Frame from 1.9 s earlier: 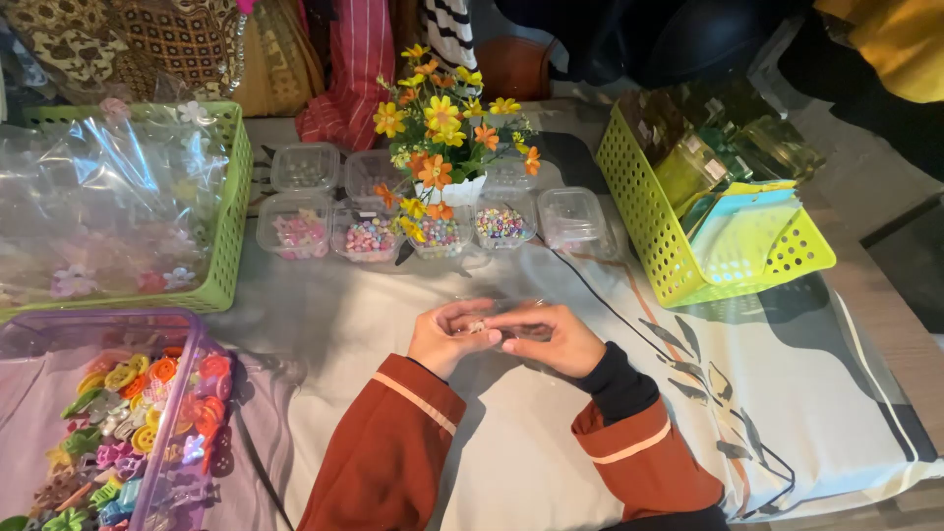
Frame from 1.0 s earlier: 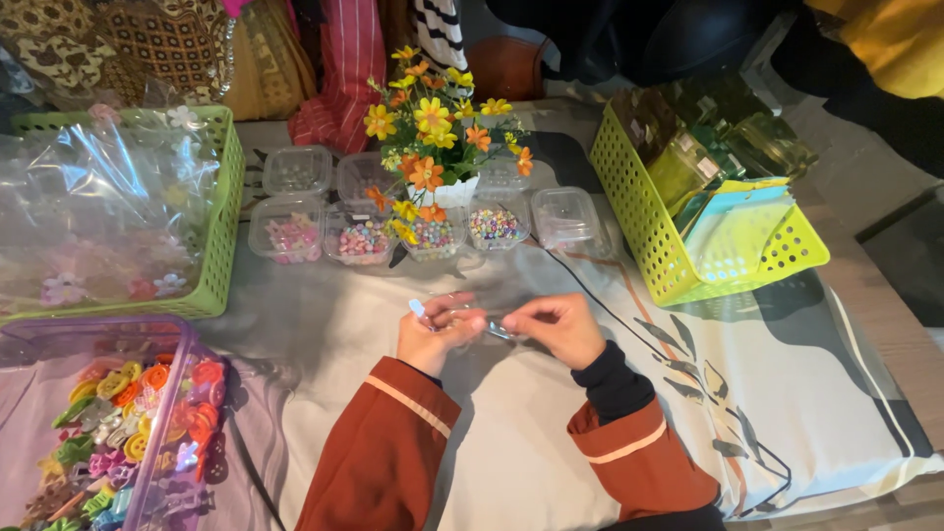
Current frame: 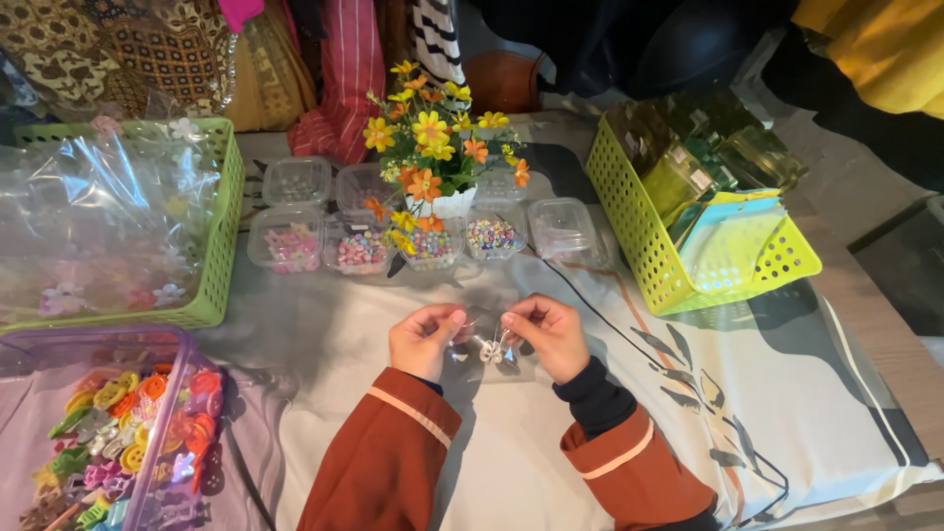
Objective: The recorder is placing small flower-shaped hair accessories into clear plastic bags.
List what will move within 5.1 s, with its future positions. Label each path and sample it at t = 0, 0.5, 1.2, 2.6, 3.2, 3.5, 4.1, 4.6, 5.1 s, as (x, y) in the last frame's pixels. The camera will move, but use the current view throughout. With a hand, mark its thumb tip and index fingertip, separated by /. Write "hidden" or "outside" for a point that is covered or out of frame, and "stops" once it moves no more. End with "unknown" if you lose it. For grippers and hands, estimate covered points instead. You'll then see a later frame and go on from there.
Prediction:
clear plastic bag: (490, 339) (487, 329) (487, 342) (126, 252) hidden hidden hidden hidden hidden
orange flower hair clip: hidden hidden hidden hidden hidden hidden hidden (158, 370) (507, 364)
left hand: (458, 315)/(459, 310) (479, 331)/(479, 311) (463, 329)/(458, 323) (148, 291)/(140, 270) (89, 341)/(75, 319) (136, 458)/(152, 382) (172, 421)/(180, 379) (154, 412)/(147, 360) (510, 374)/(500, 356)
right hand: (510, 319)/(508, 317) (502, 334)/(499, 309) (506, 329)/(510, 321) (503, 321)/(504, 313) (504, 321)/(505, 313) (503, 321)/(504, 313) (503, 323)/(504, 314) (505, 321)/(506, 314) (521, 310)/(522, 300)

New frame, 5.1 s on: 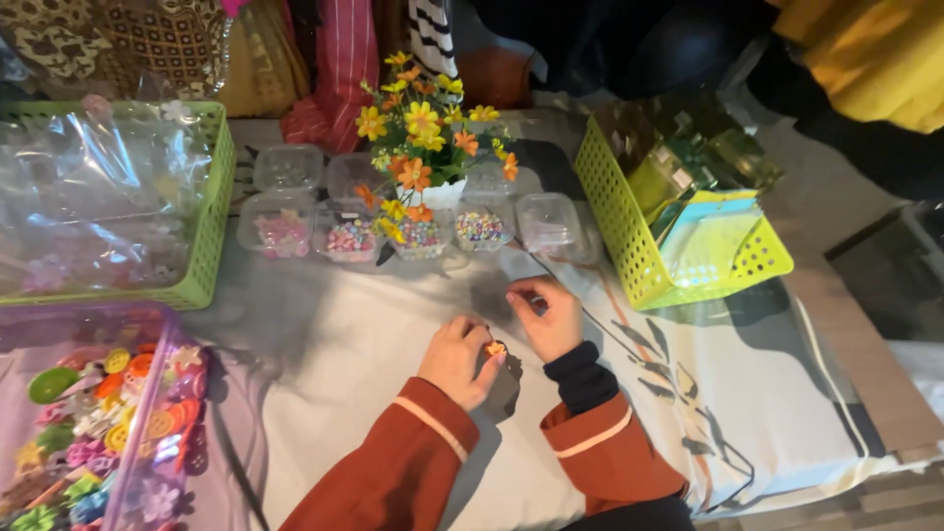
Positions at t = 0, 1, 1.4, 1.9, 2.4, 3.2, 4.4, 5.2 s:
orange flower hair clip: (496, 350) (499, 340) (498, 339) (495, 336) (496, 341) (498, 347) (514, 307) (508, 333)
clear plastic bag: hidden hidden hidden (714, 223) (456, 320) (448, 328) (494, 337) (488, 367)
left hand: (498, 359)/(489, 341) (501, 342)/(494, 325) (500, 340)/(494, 326) (498, 336)/(490, 315) (431, 290)/(453, 281) (441, 309)/(442, 290) (502, 361)/(484, 282) (492, 342)/(493, 312)
right hand: (511, 297)/(512, 288) (717, 235)/(719, 217) (726, 230)/(718, 224) (771, 223)/(764, 198) (453, 357)/(444, 349) (483, 365)/(491, 343) (528, 304)/(524, 296) (515, 330)/(511, 304)

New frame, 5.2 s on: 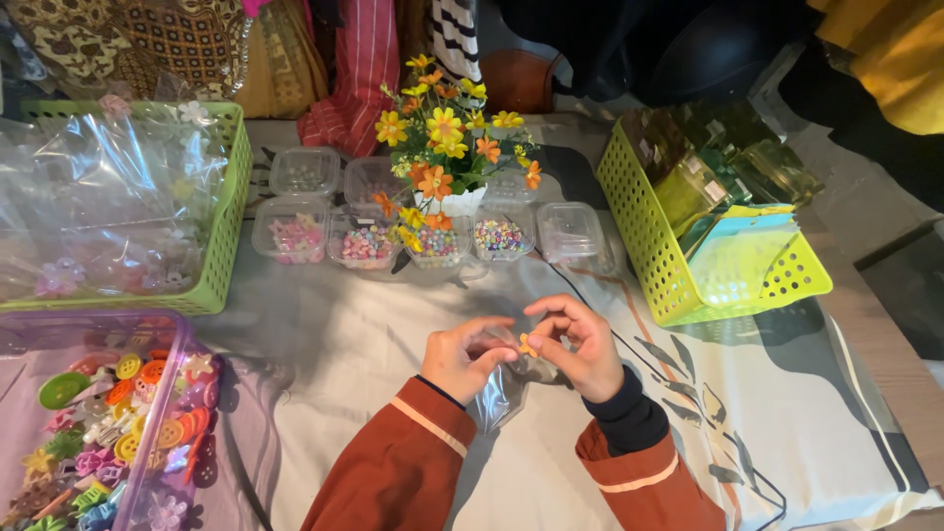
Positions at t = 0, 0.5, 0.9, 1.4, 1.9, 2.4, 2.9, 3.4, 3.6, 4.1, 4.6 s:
orange flower hair clip: (527, 344) (526, 325) (516, 339) (513, 345) (524, 322) (523, 341) (493, 323) (483, 332) (472, 342) (510, 349) (498, 370)
clear plastic bag: (504, 378) (498, 369) (500, 370) (503, 370) (511, 328) (513, 347) (499, 327) (497, 336) (499, 349) (526, 328) (514, 343)
left hand: (509, 352)/(511, 321) (506, 350)/(500, 322) (512, 359)/(508, 328) (501, 334)/(510, 327) (507, 353)/(511, 331) (497, 341)/(513, 342) (495, 332)/(504, 319) (493, 338)/(497, 320) (498, 350)/(501, 336) (482, 334)/(486, 316) (490, 330)/(485, 303)
right hand: (534, 341)/(530, 314) (530, 334)/(533, 304) (523, 348)/(521, 334) (514, 365)/(509, 337) (533, 327)/(532, 314) (547, 343)/(541, 340) (529, 363)/(508, 325) (528, 371)/(503, 339) (513, 383)/(491, 358) (552, 316)/(565, 306) (540, 319)/(551, 276)

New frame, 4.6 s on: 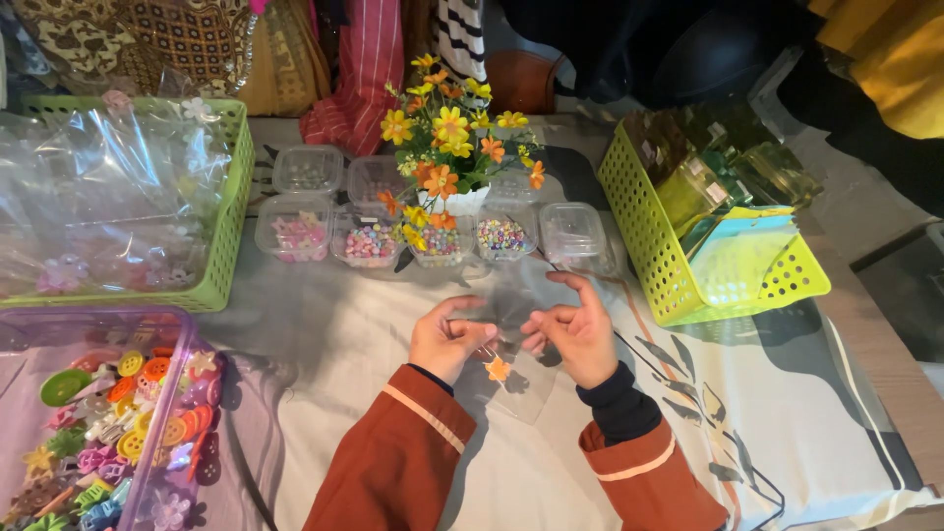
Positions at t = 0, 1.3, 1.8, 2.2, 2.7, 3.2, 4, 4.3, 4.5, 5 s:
orange flower hair clip: (497, 369) (502, 355) (454, 340) (262, 307) (30, 267) (57, 282) (55, 291) stops
clear plastic bag: (513, 342) (505, 347) (457, 319) (256, 283) (24, 240) (51, 255) stops
left hand: (489, 329)/(484, 302) (498, 334)/(491, 311) (425, 333)/(440, 314) unknown
right hand: (539, 318)/(550, 276) (527, 333)/(526, 323) (518, 322)/(516, 314) (513, 321)/(511, 314) (517, 320)/(513, 313) stops

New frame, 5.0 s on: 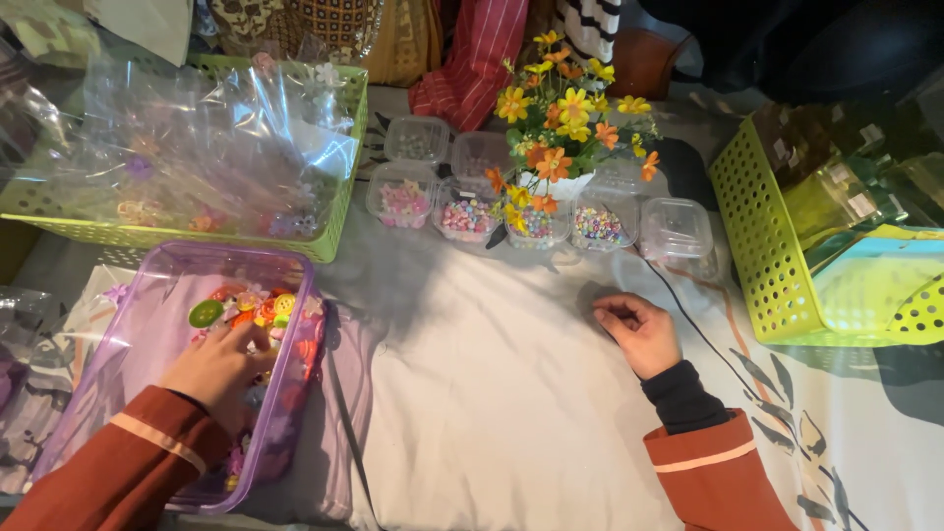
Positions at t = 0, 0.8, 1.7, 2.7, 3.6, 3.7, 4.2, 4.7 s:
blue flower hair clip: hidden (416, 340) (571, 341) (571, 341) (575, 345) (577, 340) (603, 315) (603, 316)
clear plastic bag: hidden hidden hidden (780, 287) (515, 327) (524, 339) (573, 339) (576, 341)
left hand: (236, 397)/(284, 360) (418, 355)/(421, 314) (544, 316)/(546, 306) (532, 302)/(544, 313) (516, 303)/(521, 282) (512, 304)/(519, 283) (567, 352)/(561, 292) (567, 367)/(581, 302)
right hand: (600, 316)/(598, 305) (599, 316)/(597, 305) (733, 285)/(735, 276) (779, 261)/(782, 254) (572, 355)/(577, 330) (576, 357)/(590, 337) (627, 315)/(624, 301) (609, 322)/(613, 314)

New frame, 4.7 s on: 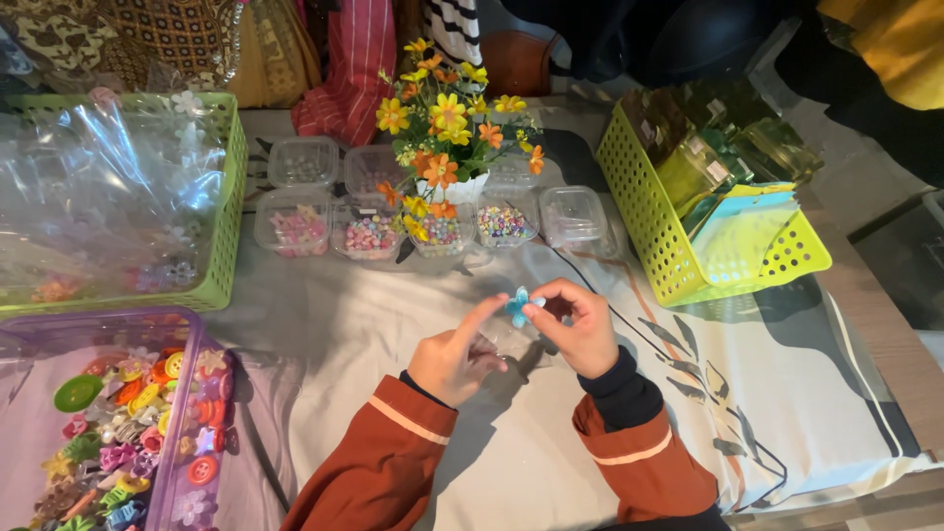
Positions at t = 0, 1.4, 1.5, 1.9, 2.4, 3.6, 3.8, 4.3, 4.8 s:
blue flower hair clip: (522, 307) (490, 364) (485, 367) (542, 285) (494, 313) (460, 327) (467, 323) (478, 331) (483, 325)
clear plastic bag: (501, 336) (488, 367) (485, 367) (505, 301) (476, 323) (479, 323) (491, 320) (496, 318) (498, 316)
left hand: (497, 363)/(498, 297) (495, 347)/(499, 300) (491, 339)/(494, 293) (465, 326)/(471, 294) (482, 329)/(484, 305) (488, 335)/(488, 307) (484, 329)/(484, 301) (483, 327)/(485, 309) (465, 318)/(458, 287)
right hand: (529, 311)/(531, 304) (506, 381)/(500, 345) (501, 383)/(499, 363) (549, 298)/(548, 290) (516, 334)/(504, 307) (502, 357)/(490, 322) (513, 328)/(506, 320) (518, 316)/(527, 290) (518, 308)/(517, 303)

